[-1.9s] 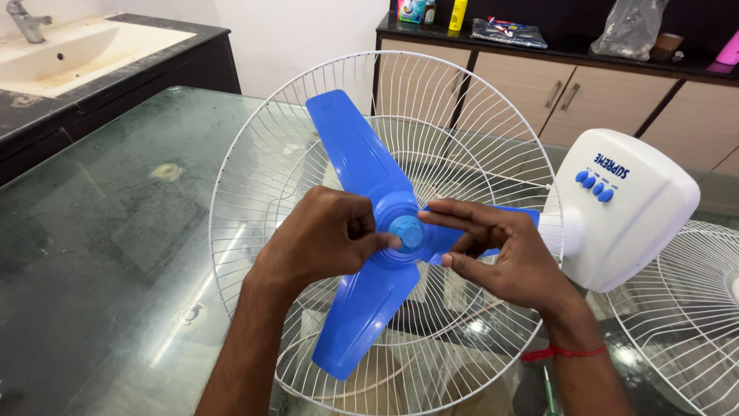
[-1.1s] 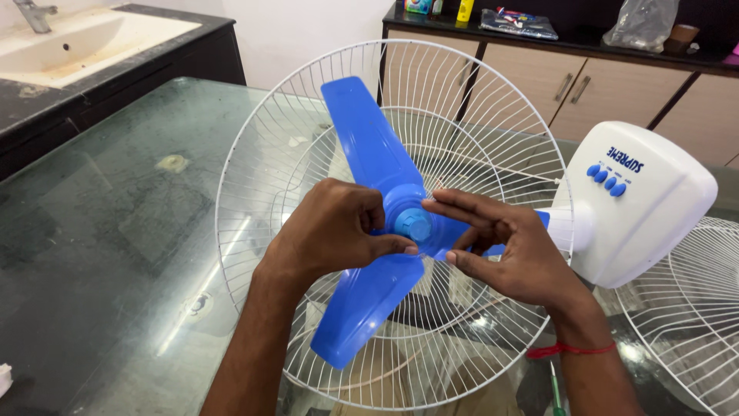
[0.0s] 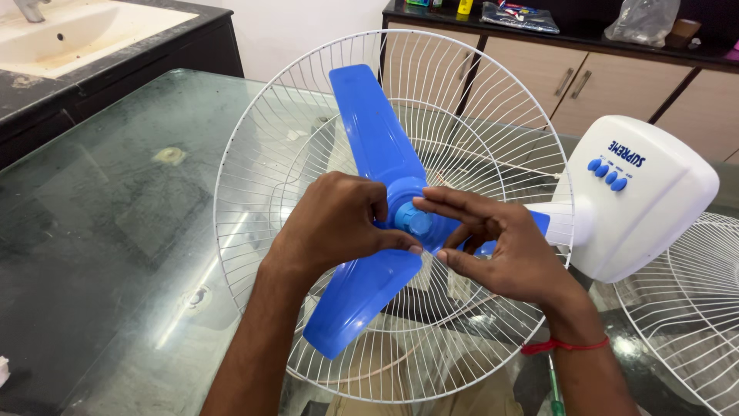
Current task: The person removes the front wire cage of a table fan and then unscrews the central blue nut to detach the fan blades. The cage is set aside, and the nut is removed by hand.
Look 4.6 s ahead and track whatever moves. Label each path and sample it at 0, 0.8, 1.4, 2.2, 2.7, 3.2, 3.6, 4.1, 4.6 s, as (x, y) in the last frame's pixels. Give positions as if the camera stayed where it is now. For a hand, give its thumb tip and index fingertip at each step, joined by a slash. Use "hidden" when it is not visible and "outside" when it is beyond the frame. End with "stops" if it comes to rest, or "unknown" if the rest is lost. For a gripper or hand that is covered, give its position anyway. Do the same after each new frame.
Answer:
left hand: (413, 250)/(378, 225) (411, 249)/(374, 226) (403, 231)/(376, 226) (405, 237)/(376, 228) (415, 238)/(378, 224) (414, 249)/(378, 230) (410, 233)/(379, 222) (418, 246)/(377, 226) (410, 239)/(379, 226)
right hand: (441, 262)/(430, 187) (443, 259)/(432, 183) (451, 258)/(437, 196) (453, 262)/(438, 189) (442, 268)/(426, 191) (437, 267)/(419, 188) (443, 264)/(429, 198) (435, 270)/(415, 193) (445, 264)/(434, 185)

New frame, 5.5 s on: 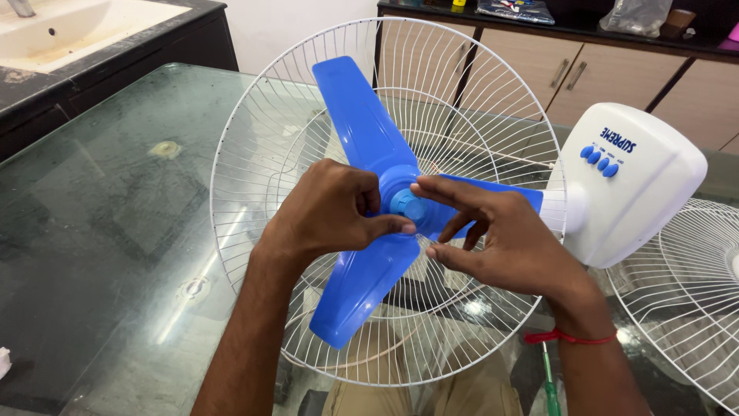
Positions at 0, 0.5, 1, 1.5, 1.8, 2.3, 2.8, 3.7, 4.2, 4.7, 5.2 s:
left hand: (407, 231)/(370, 219) (401, 222)/(371, 216) (410, 235)/(374, 217) (394, 215)/(372, 218) (409, 234)/(374, 218) (401, 222)/(371, 219) (400, 215)/(367, 219) (398, 218)/(370, 217) (406, 227)/(374, 217) (409, 237)/(372, 221) (399, 217)/(370, 217)
right hand: (432, 256)/(418, 175) (436, 260)/(423, 188) (428, 261)/(409, 180) (438, 255)/(426, 173) (429, 262)/(413, 182) (435, 257)/(425, 172) (436, 262)/(426, 191) (439, 263)/(426, 187) (435, 265)/(420, 189) (426, 264)/(417, 175) (437, 261)/(425, 181)

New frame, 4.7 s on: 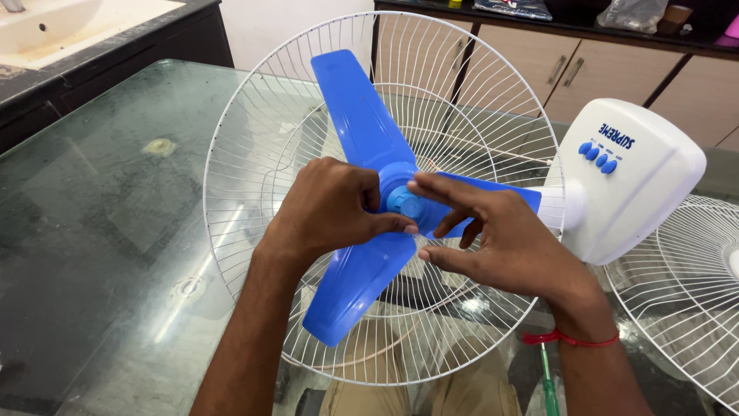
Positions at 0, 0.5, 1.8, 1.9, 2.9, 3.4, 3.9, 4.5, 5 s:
left hand: (408, 231)/(370, 215) (397, 211)/(368, 211) (402, 219)/(370, 210) (396, 210)/(365, 211) (406, 230)/(369, 212) (399, 210)/(365, 210) (404, 224)/(369, 208) (403, 230)/(370, 210) (395, 209)/(364, 210)
right hand: (425, 258)/(416, 168) (437, 255)/(424, 174) (434, 258)/(419, 182) (436, 257)/(424, 186) (428, 254)/(420, 166) (433, 258)/(420, 186) (424, 256)/(412, 178) (427, 254)/(415, 165) (436, 254)/(425, 182)

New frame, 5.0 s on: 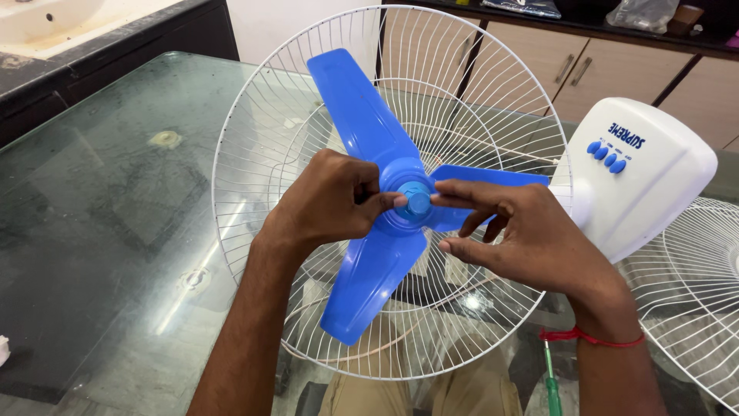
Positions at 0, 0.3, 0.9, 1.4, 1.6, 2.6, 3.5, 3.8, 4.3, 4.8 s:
left hand: (402, 206)/(371, 206) (410, 224)/(376, 206) (408, 224)/(372, 209) (408, 213)/(375, 207) (408, 212)/(372, 212) (409, 225)/(373, 206) (407, 216)/(375, 206) (404, 224)/(374, 210) (407, 215)/(369, 208) (414, 230)/(374, 208)
right hand: (444, 252)/(433, 179) (433, 258)/(417, 170) (438, 244)/(433, 171) (438, 255)/(430, 185) (443, 250)/(434, 172) (432, 260)/(415, 176) (436, 261)/(420, 179) (437, 259)/(425, 165) (434, 262)/(420, 175) (427, 263)/(416, 170)

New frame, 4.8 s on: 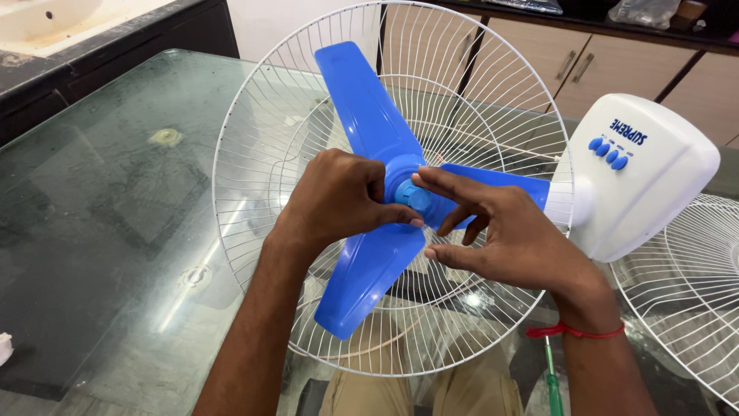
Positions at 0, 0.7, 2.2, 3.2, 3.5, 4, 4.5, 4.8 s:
left hand: (415, 226)/(375, 204) (413, 223)/(375, 203) (413, 215)/(377, 202) (409, 203)/(367, 206) (412, 222)/(372, 203) (403, 206)/(367, 206) (407, 208)/(371, 205) (404, 217)/(367, 208)
right hand: (429, 259)/(417, 165) (432, 258)/(418, 166) (434, 258)/(421, 173) (445, 255)/(433, 178) (431, 257)/(421, 165) (444, 249)/(433, 177) (438, 257)/(424, 181) (438, 252)/(431, 166)

